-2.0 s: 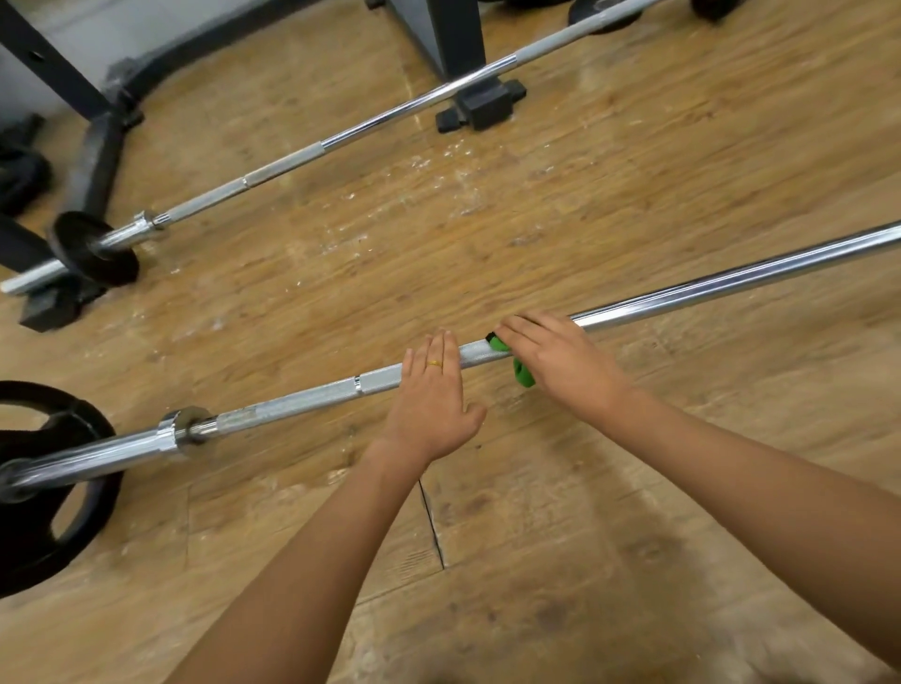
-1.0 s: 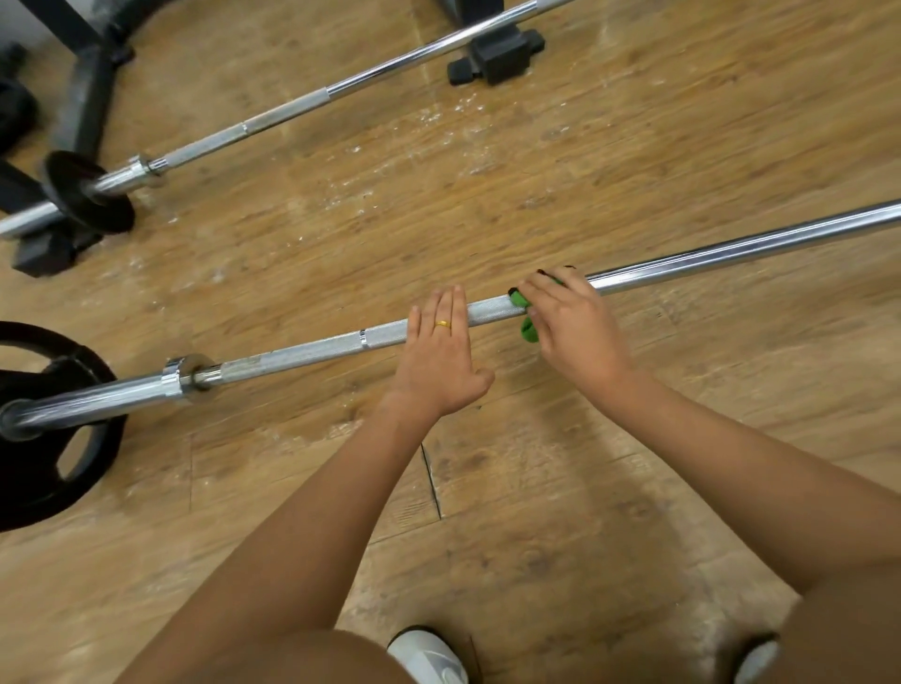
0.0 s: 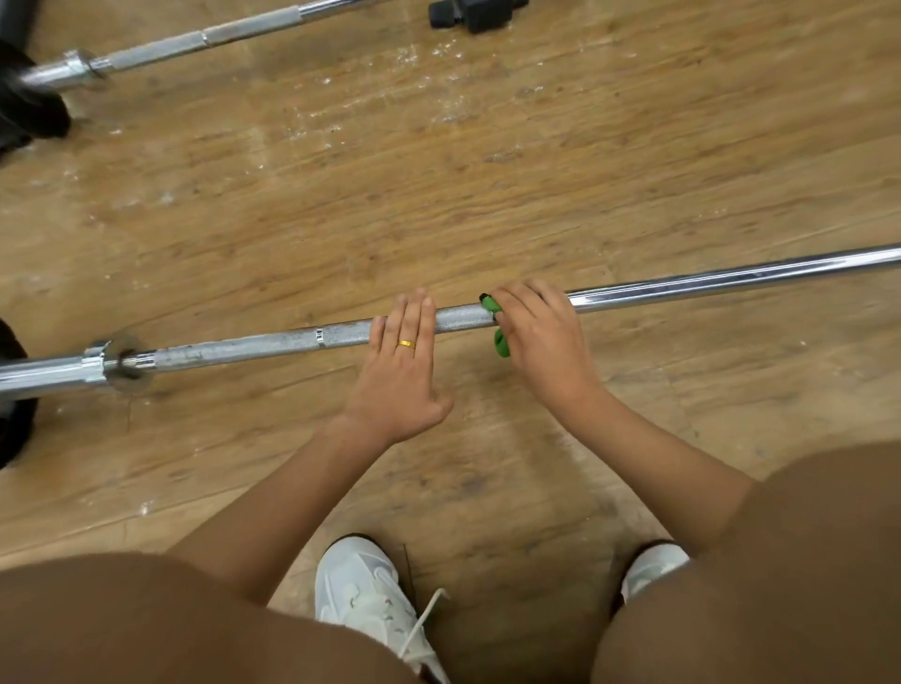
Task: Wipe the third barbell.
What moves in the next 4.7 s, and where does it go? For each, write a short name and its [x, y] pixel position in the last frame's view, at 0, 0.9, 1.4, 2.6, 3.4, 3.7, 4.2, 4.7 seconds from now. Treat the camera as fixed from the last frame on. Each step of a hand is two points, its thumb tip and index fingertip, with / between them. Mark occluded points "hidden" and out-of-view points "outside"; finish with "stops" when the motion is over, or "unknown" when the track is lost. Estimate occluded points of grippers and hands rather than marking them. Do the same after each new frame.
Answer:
green cloth with black trim: [504, 316] [512, 402] [511, 407] [494, 319] [498, 261] [508, 254] [516, 262] [543, 286]
chrome barbell with large black plates: [704, 282] [746, 368] [751, 382] [709, 273] [685, 212] [681, 209] [691, 216] [710, 248]
left hand: [446, 393]/[425, 300] [458, 466]/[426, 382] [467, 473]/[425, 389] [469, 364]/[423, 281] [473, 306]/[435, 237] [474, 304]/[435, 236] [476, 307]/[438, 236] [480, 348]/[442, 267]
right hand: [505, 312]/[496, 292] [522, 400]/[507, 370] [523, 416]/[498, 382] [512, 331]/[484, 295] [508, 263]/[488, 234] [506, 252]/[503, 237] [539, 277]/[505, 236] [565, 302]/[531, 262]

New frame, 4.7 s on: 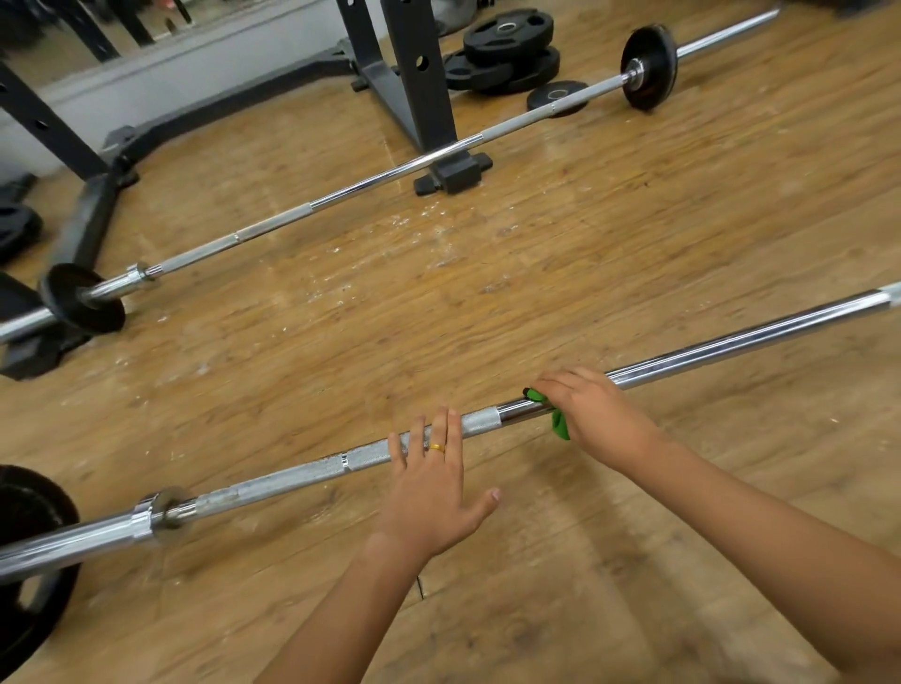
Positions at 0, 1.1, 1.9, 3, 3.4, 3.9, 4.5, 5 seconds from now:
green cloth with black trim: [552, 406] [585, 517] [588, 581] [572, 498] [565, 473] [552, 436] [554, 387] [568, 358]
chrome barbell with large black plates: [698, 354] [766, 467] [702, 538] [714, 466] [695, 430] [671, 390] [663, 347] [646, 327]
left hand: [502, 483]/[453, 407] [534, 578]/[486, 496] [544, 650]/[502, 552] [523, 579]/[490, 486] [521, 535]/[485, 450] [528, 509]/[495, 426] [532, 459]/[505, 386] [528, 432]/[494, 358]
right hand: [577, 419]/[536, 386] [602, 527]/[565, 487] [620, 591]/[566, 542] [579, 516]/[562, 475] [584, 475]/[547, 442] [577, 446]/[538, 411] [577, 396]/[539, 369] [584, 364]/[552, 341]

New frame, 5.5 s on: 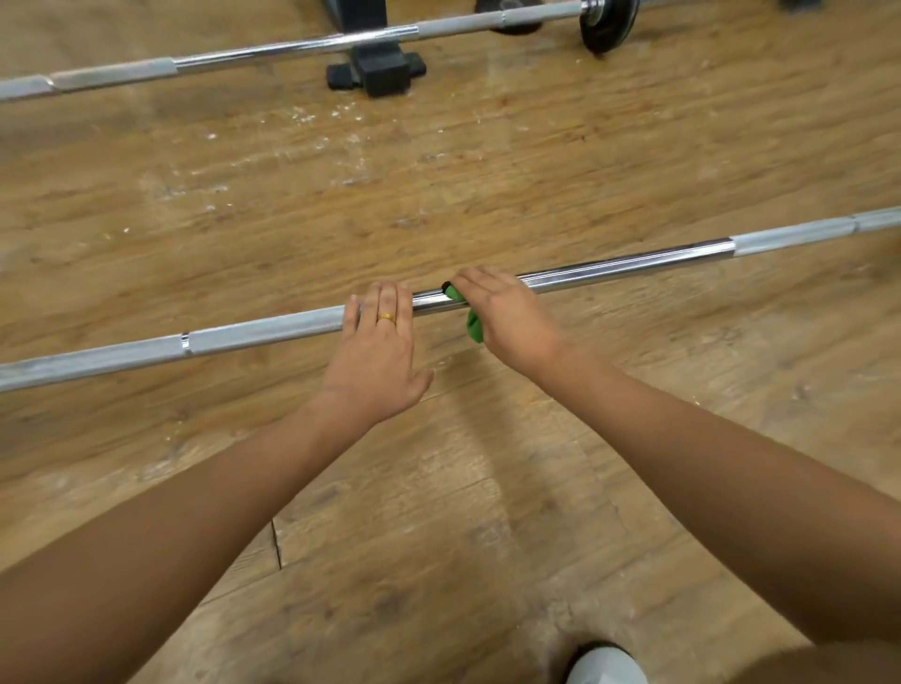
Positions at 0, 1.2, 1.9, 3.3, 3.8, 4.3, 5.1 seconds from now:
green cloth with black trim: [469, 305] [525, 370] [546, 429] [595, 504] [578, 468] [564, 422] [551, 374]
chrome barbell with large black plates: [549, 279] [586, 356] [612, 413] [648, 493] [631, 456] [612, 403] [587, 360]
left hand: [433, 369]/[397, 286] [434, 461]/[426, 366] [539, 472]/[489, 406] [552, 553]/[518, 490] [547, 506]/[503, 446] [528, 447]/[487, 392] [525, 404]/[496, 358]
right hand: [487, 326]/[459, 286] [545, 381]/[514, 352] [551, 462]/[535, 413] [618, 523]/[581, 476] [599, 494]/[565, 443] [585, 423]/[557, 391] [564, 379]/[543, 353]

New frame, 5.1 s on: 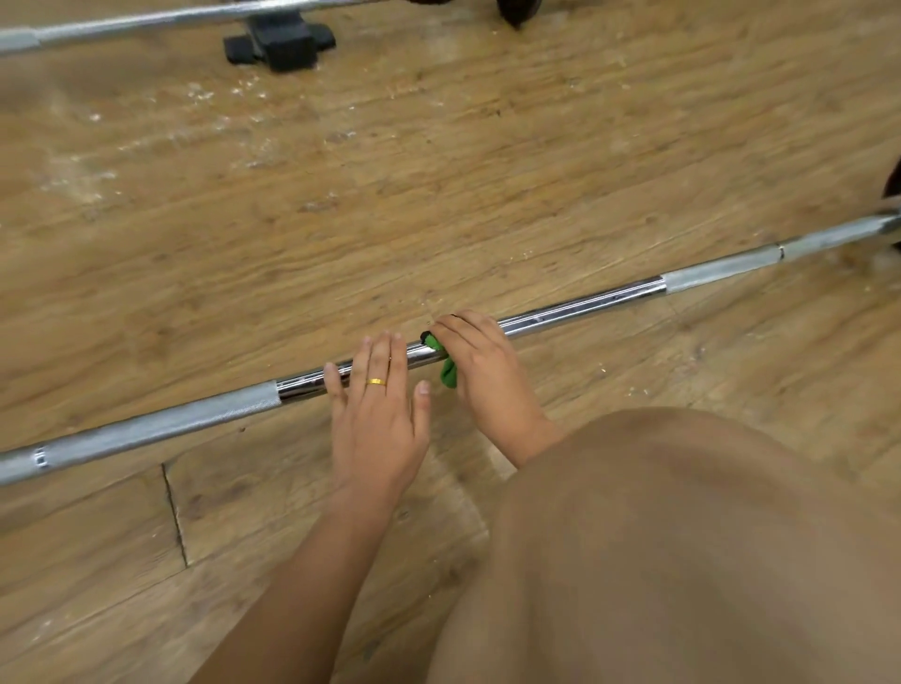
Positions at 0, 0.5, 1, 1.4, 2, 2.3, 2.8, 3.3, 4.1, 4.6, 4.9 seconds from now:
green cloth with black trim: [446, 351] [480, 340] [483, 340] [490, 335] [491, 324] [492, 323] [506, 307] [492, 313] [506, 323] [527, 347] [537, 362]
chrome barbell with large black plates: [479, 336] [485, 334] [472, 338] [474, 333] [479, 324] [472, 325] [477, 321] [481, 322] [488, 331] [498, 362] [502, 385]
left hand: [416, 383]/[391, 339] [438, 374]/[412, 327] [463, 358]/[433, 323] [459, 364]/[439, 322] [400, 409]/[416, 334] [411, 430]/[407, 345] [385, 411]/[411, 324] [369, 426]/[397, 337] [479, 361]/[448, 307] [484, 404]/[477, 335] [490, 434]/[485, 363]
right hand: [457, 356]/[440, 331] [497, 353]/[472, 315] [500, 345]/[475, 318] [510, 336]/[484, 310] [510, 336]/[485, 305] [503, 327]/[482, 305] [553, 328]/[502, 284] [533, 335]/[488, 302] [537, 344]/[503, 313] [563, 372]/[523, 335] [561, 397]/[533, 354]

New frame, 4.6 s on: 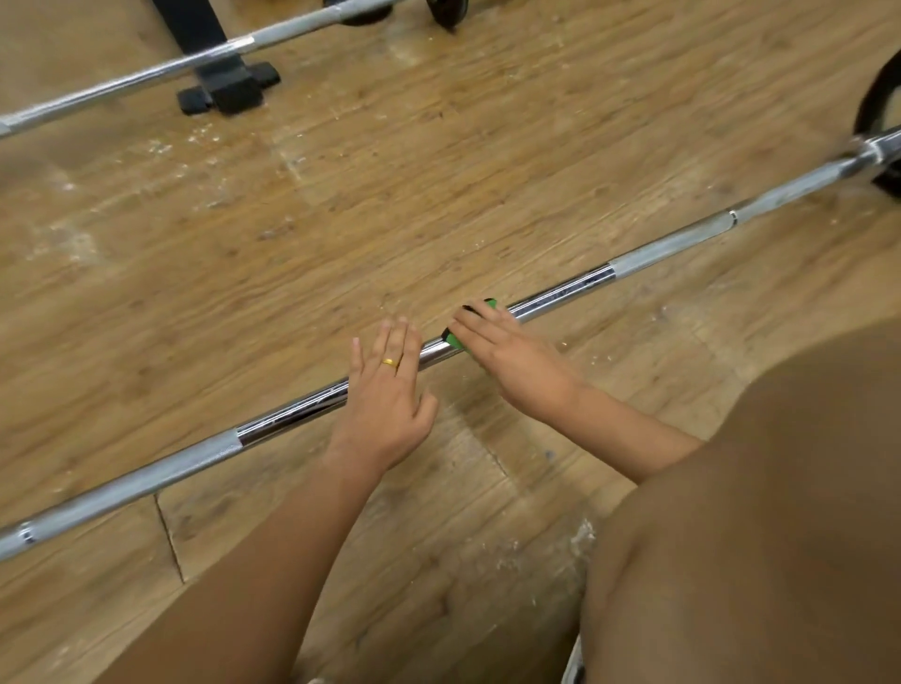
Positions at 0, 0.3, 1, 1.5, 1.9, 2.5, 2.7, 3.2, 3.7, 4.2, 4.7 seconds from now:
green cloth with black trim: [463, 330] [477, 342] [484, 372] [467, 358] [467, 317] [457, 287] [470, 270] [470, 263] [502, 243] [506, 231] [490, 257]
chrome barbell with large black plates: [436, 348] [444, 370] [461, 388] [450, 369] [435, 338] [415, 306] [407, 302] [409, 295] [404, 295] [398, 286] [404, 299]
left hand: [426, 390]/[413, 326] [433, 417]/[423, 351] [443, 438]/[431, 372] [430, 417]/[421, 354] [420, 369]/[400, 310] [454, 328]/[435, 281] [452, 322]/[432, 278] [443, 322]/[430, 276] [438, 326]/[426, 268] [437, 316]/[421, 262] [447, 344]/[425, 278]
right hand: [501, 348]/[459, 319] [506, 372]/[471, 336] [522, 392]/[478, 354] [506, 377]/[463, 344] [496, 338]/[463, 308] [476, 305]/[451, 275] [493, 289]/[466, 259] [495, 282]/[466, 258] [521, 253]/[501, 234] [525, 255]/[501, 234] [517, 277]/[485, 247]

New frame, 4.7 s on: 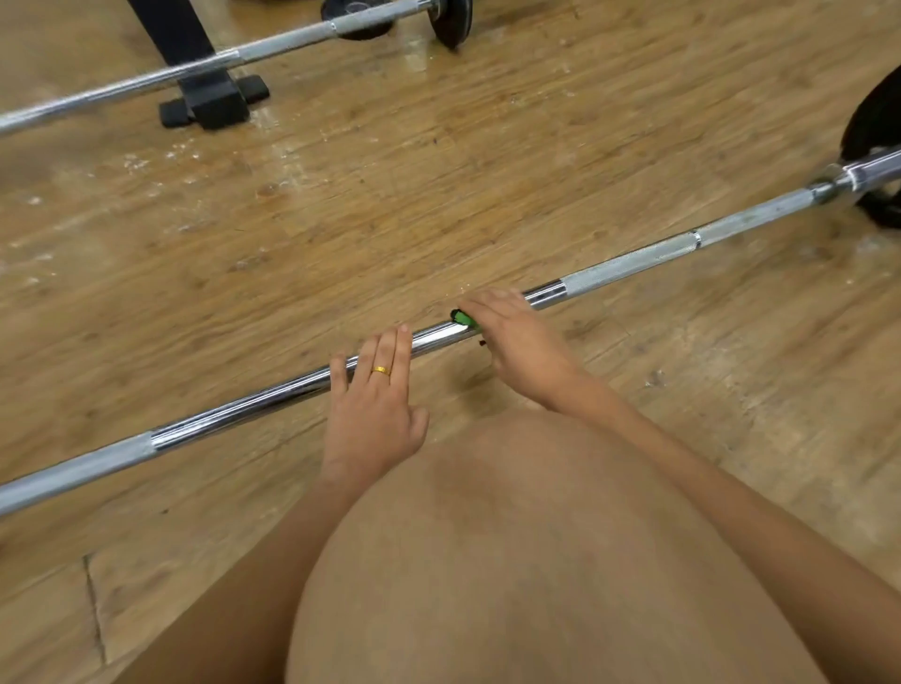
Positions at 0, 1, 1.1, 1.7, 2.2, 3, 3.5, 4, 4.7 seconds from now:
green cloth with black trim: [469, 317] [529, 400] [544, 409] [573, 449] [573, 431] [499, 373] [480, 336] [509, 303] [510, 270]
chrome barbell with large black plates: [370, 361] [421, 453] [420, 463] [446, 514] [435, 500] [394, 420] [377, 388] [372, 363] [378, 324]
left hand: [415, 414]/[396, 338] [447, 526]/[442, 444] [446, 533]/[450, 451] [464, 569]/[468, 486] [455, 552]/[458, 470] [466, 462]/[431, 391] [459, 401]/[434, 332] [486, 376]/[471, 319] [498, 345]/[478, 270]
right hand: [497, 341]/[464, 306] [569, 450]/[526, 394] [588, 443]/[546, 394] [608, 489]/[563, 438] [616, 456]/[573, 416] [527, 400]/[500, 368] [514, 361]/[484, 326] [540, 324]/[508, 290] [539, 292]/[510, 263]

